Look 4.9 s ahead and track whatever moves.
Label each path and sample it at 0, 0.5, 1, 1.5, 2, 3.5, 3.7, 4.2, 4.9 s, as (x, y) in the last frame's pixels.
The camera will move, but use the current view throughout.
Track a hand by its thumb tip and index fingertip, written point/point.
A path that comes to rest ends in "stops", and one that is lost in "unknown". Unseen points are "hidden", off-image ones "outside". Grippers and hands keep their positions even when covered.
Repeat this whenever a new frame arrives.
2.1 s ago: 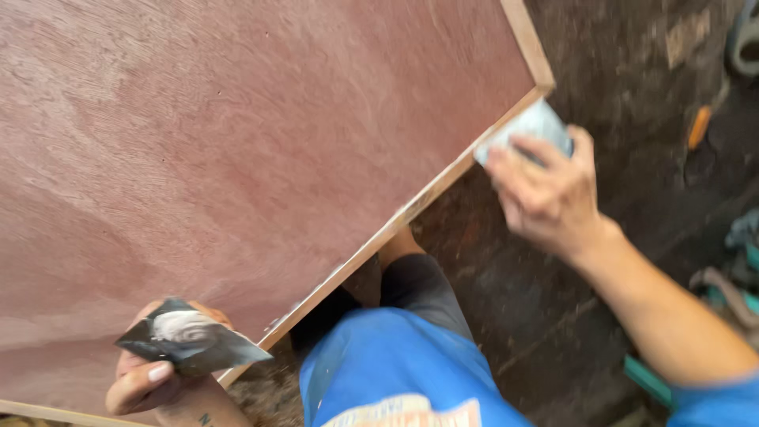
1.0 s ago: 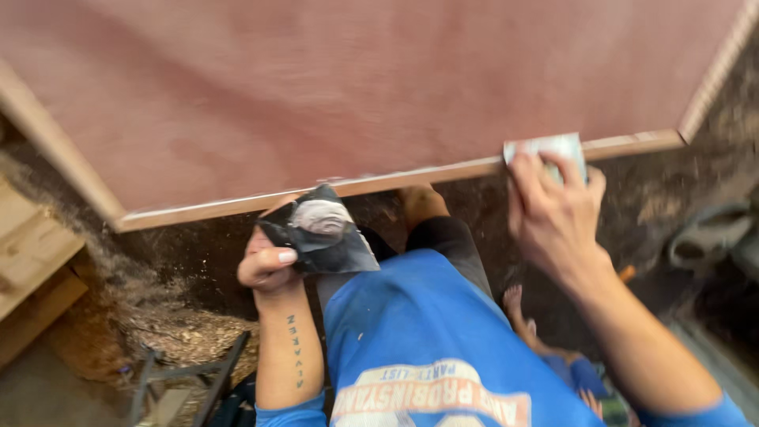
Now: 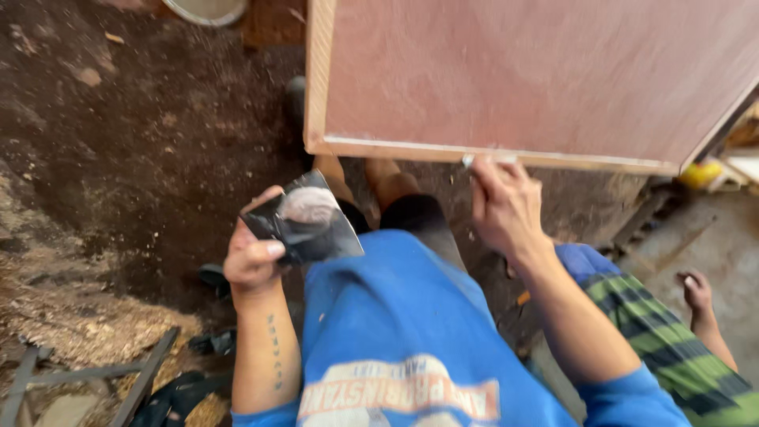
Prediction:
metal scraper blade with a blob of putty: (305, 222) (273, 234) (252, 241) (253, 250) (300, 281) (490, 245) (485, 244) (478, 245) (491, 241)
plain metal scraper blade: (491, 161) (430, 163) (344, 155) (302, 255) (339, 298) (676, 167) (682, 169) (703, 182) (684, 163)
left hand: (271, 247)/(290, 188) (235, 261)/(256, 197) (211, 272)/(228, 216) (219, 266)/(251, 231) (271, 290)/(306, 267) (471, 254)/(482, 225) (466, 254)/(476, 226) (457, 252)/(468, 229) (471, 249)/(484, 227)
right hand: (477, 179)/(470, 161) (420, 179)/(408, 163) (329, 171)/(335, 165) (303, 296)/(279, 292) (344, 323)/(325, 316) (661, 174)/(657, 169) (668, 175)/(664, 170) (700, 178)/(701, 168) (684, 168)/(681, 159)

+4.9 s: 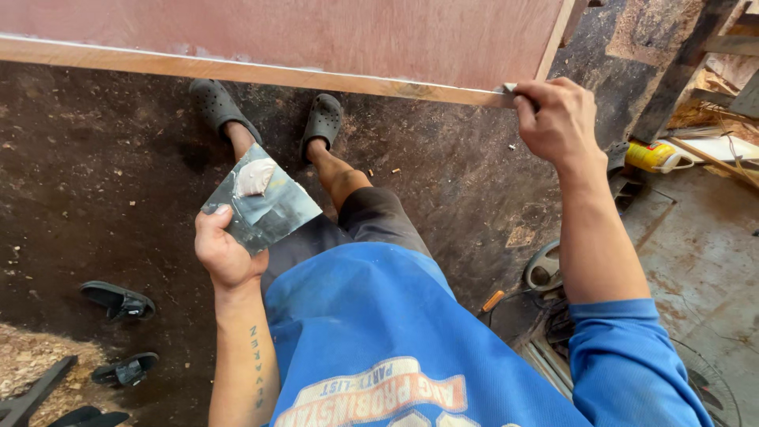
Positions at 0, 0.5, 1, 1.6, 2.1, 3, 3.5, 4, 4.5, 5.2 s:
metal scraper blade with a blob of putty: (259, 199) (238, 219) (18, 262) outside hidden hidden hidden hidden hidden hidden
plain metal scraper blade: (519, 91) (491, 102) (27, 304) outside hidden hidden hidden hidden hidden hidden
left hand: (219, 208)/(245, 180) (202, 232)/(223, 196) outside outside unknown
right hand: (520, 97)/(518, 88) (484, 108)/(479, 101) (4, 306)/(4, 234) outside unknown

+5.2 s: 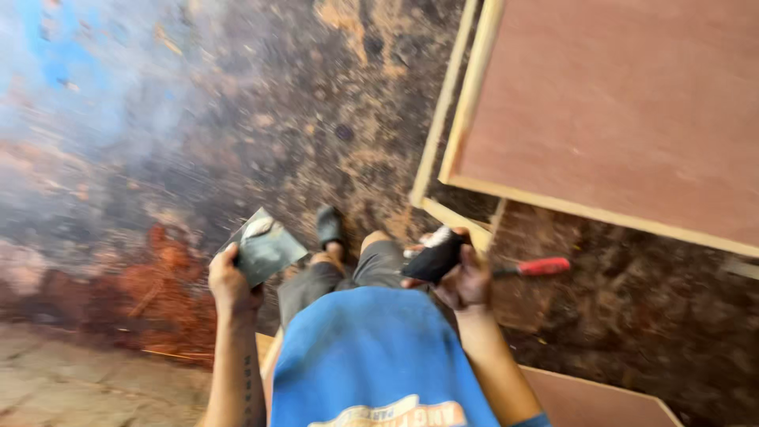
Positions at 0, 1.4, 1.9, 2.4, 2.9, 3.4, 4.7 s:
metal scraper blade with a blob of putty: (263, 248) outside outside outside outside outside outside
plain metal scraper blade: (435, 256) outside outside outside outside outside outside
left hand: (234, 242)/(245, 243) outside outside outside outside outside outside
right hand: (471, 247)/(455, 229) outside outside outside outside outside outside

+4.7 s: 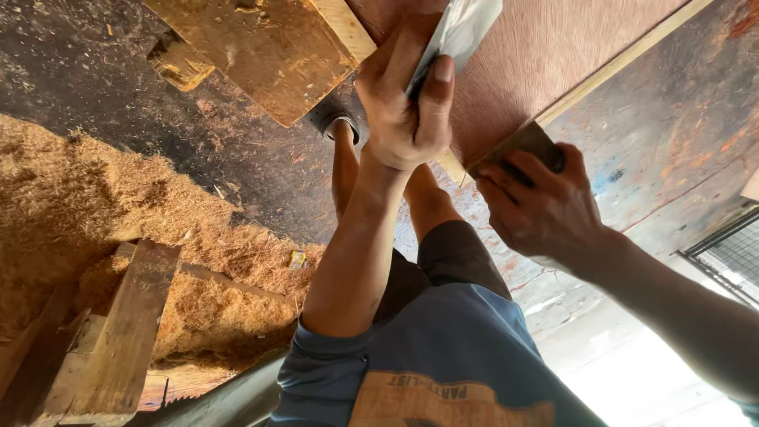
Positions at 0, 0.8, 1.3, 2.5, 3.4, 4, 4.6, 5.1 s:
metal scraper blade with a blob of putty: (459, 36) (415, 21) outside outside outside outside outside outside
plain metal scraper blade: (517, 155) outside outside outside (705, 56) outside outside outside
left hand: (437, 57)/(453, 28) (390, 73)/(385, 42) outside outside outside outside outside outside
right hand: (486, 194)/(482, 176) (684, 34)/(674, 29) (741, 4)/outside outside (667, 86)/(656, 78) outside outside outside

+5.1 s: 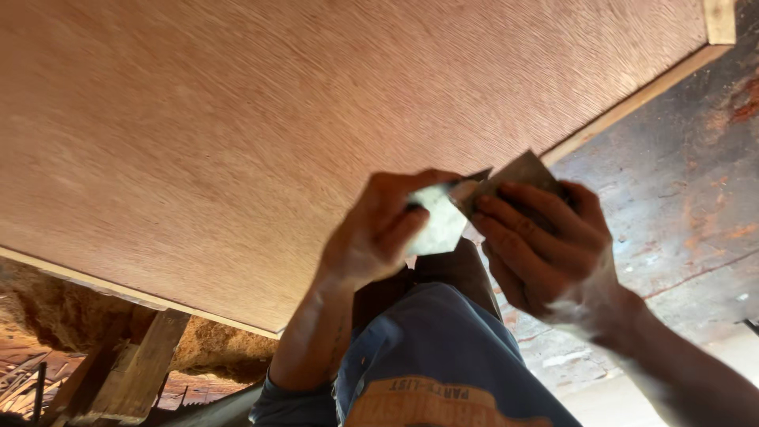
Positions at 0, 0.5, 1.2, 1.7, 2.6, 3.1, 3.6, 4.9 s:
metal scraper blade with a blob of putty: (436, 217) (450, 125) (388, 152) (437, 167) (419, 185) (433, 185) (449, 177) (375, 185)
plain metal scraper blade: (512, 193) (498, 233) (563, 164) (614, 108) (758, 61) outside (668, 78) (536, 175)
left hand: (432, 204)/(456, 190) (402, 140)/(436, 114) (345, 141)/(377, 136) (396, 165)/(439, 139) (379, 170)/(416, 152) (391, 171)/(428, 144) (406, 167)/(448, 140) (330, 177)/(370, 147)
right hand: (482, 230)/(475, 209) (469, 261)/(461, 245) (524, 201)/(516, 188) (570, 147)/(563, 135) (706, 84)/(691, 64) (689, 108)/(686, 86) (614, 137)/(604, 116) (505, 215)/(499, 195)

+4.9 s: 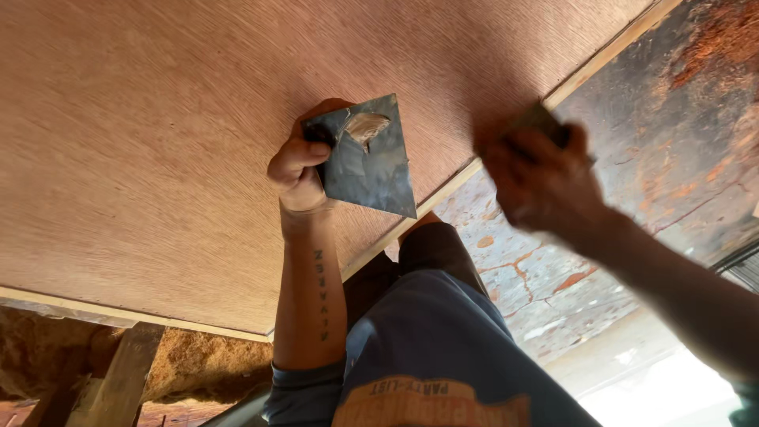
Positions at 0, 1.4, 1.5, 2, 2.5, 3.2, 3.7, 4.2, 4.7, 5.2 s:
metal scraper blade with a blob of putty: (365, 155) (323, 174) (322, 174) (333, 178) (332, 177) (333, 172) (332, 175) (325, 169) (338, 172) (354, 163)
plain metal scraper blade: (525, 134) outside outside outside outside (678, 27) outside outside outside (673, 31)
left hand: (315, 151)/(356, 114) (282, 164)/(317, 153) (283, 168)/(315, 150) (289, 169)/(326, 140) (287, 168)/(322, 153) (289, 171)/(318, 160) (291, 176)/(320, 143) (286, 176)/(315, 143) (290, 177)/(322, 139) (297, 145)/(316, 103)
right hand: (498, 180)/(490, 160) outside outside outside (674, 35)/(679, 5) (687, 31)/(669, 19) (665, 32)/(661, 15) (637, 40)/(631, 21) outside (677, 59)/(663, 47)

